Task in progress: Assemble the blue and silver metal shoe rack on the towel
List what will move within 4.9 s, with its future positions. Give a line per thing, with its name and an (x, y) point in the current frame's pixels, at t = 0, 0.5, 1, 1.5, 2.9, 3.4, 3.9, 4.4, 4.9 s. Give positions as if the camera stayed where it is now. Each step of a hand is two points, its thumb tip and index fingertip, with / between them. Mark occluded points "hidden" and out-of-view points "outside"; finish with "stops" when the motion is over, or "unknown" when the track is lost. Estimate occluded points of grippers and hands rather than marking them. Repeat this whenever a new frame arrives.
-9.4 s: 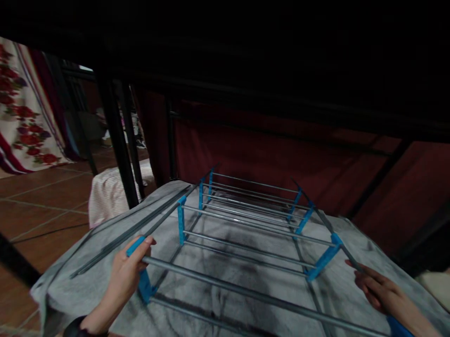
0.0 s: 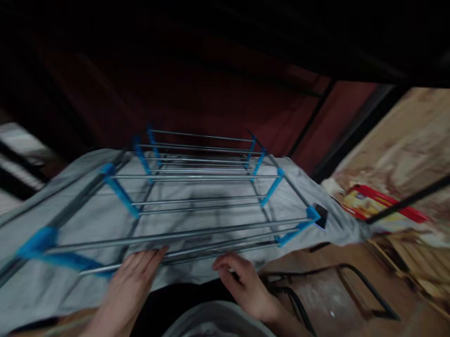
blue and silver metal shoe rack: (200, 195) (200, 195) (197, 204) hidden (202, 203) (202, 197) (205, 193) (211, 191) (222, 187)
silver metal rod: (193, 253) (190, 253) (195, 250) (195, 247) (195, 245) (204, 240) (206, 240) (207, 237) (214, 234)
right hand: (222, 269)/(213, 270) (200, 253)/(187, 250) (198, 255)/(193, 252) (201, 254)/(195, 245) (196, 252)/(193, 244) (195, 258)/(191, 242) (262, 251)/(251, 242) (309, 219)/(308, 209) (307, 219)/(307, 208)

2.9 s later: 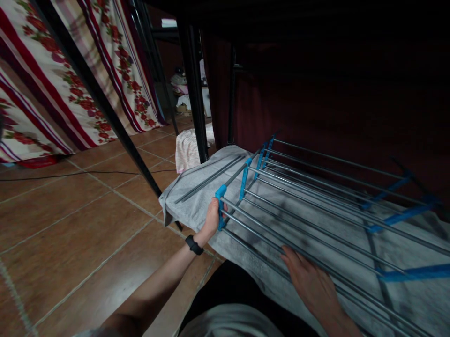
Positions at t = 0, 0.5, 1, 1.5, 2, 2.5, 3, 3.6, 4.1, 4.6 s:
blue and silver metal shoe rack: (311, 220) (307, 213) (337, 216) (335, 215) (356, 220) (353, 220) (352, 221) (341, 219) (320, 223) (320, 223)
silver metal rod: (285, 253) (299, 256) (315, 262) (305, 256) (317, 261) (315, 261) (315, 261) (312, 261) (301, 256) (297, 261)
left hand: (214, 197)/(226, 210) (216, 195)/(226, 198) (329, 279)/(350, 271) (439, 328)/outside (443, 327)/outside (433, 325)/outside (428, 321)/outside (436, 327)/outside outside (210, 213)/(210, 203)
right hand: (285, 261)/(282, 249) (285, 265)/(285, 247) outside/(376, 316) outside outside outside outside outside unknown

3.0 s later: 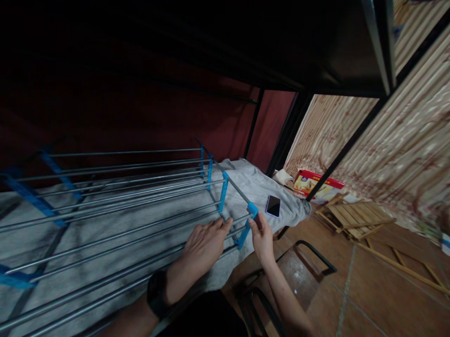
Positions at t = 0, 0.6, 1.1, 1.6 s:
blue and silver metal shoe rack: (141, 220) (136, 224) (117, 245) (117, 245)
silver metal rod: (144, 279) (142, 282) (108, 305) (134, 296)
left hand: (216, 235)/(232, 222) (218, 235)/(231, 223) (226, 253)/(231, 230) unknown

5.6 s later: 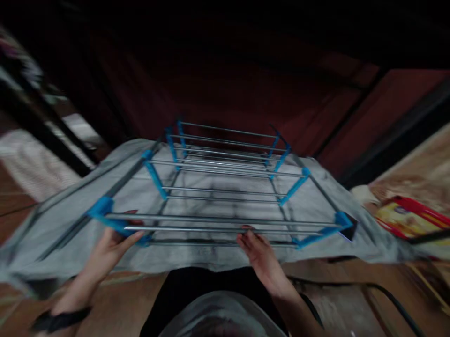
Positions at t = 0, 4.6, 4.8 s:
silver metal rod: (105, 194) (146, 282) (149, 279)
left hand: (143, 232)/(137, 222) (91, 292)/(84, 300) (109, 284)/(99, 290)

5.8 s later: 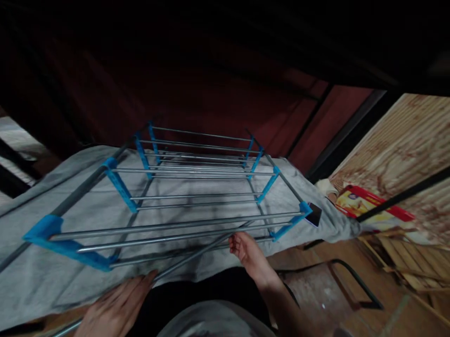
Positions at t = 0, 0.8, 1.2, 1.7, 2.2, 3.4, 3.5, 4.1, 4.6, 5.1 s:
silver metal rod: (172, 269) (195, 248) (197, 247) (196, 246) (197, 248) (207, 250) (206, 248) (211, 251) (204, 253) (201, 254)
left hand: (130, 307)/(155, 281) (191, 257)/(204, 246) (192, 254)/(204, 244) (192, 252)/(204, 244) (194, 253)/(205, 243) (201, 258)/(212, 245) (202, 258)/(210, 247) (182, 262)/(195, 247) (151, 270)/(164, 252) (125, 282)/(132, 262)
right hand: (236, 233)/(235, 239) (265, 233)/(263, 240) (265, 232)/(263, 240) (265, 233)/(261, 240) (266, 233)/(262, 239) (245, 253)/(240, 252) (237, 255)/(232, 251) (224, 252)/(215, 246) (216, 260)/(208, 249) (198, 256)/(180, 255)

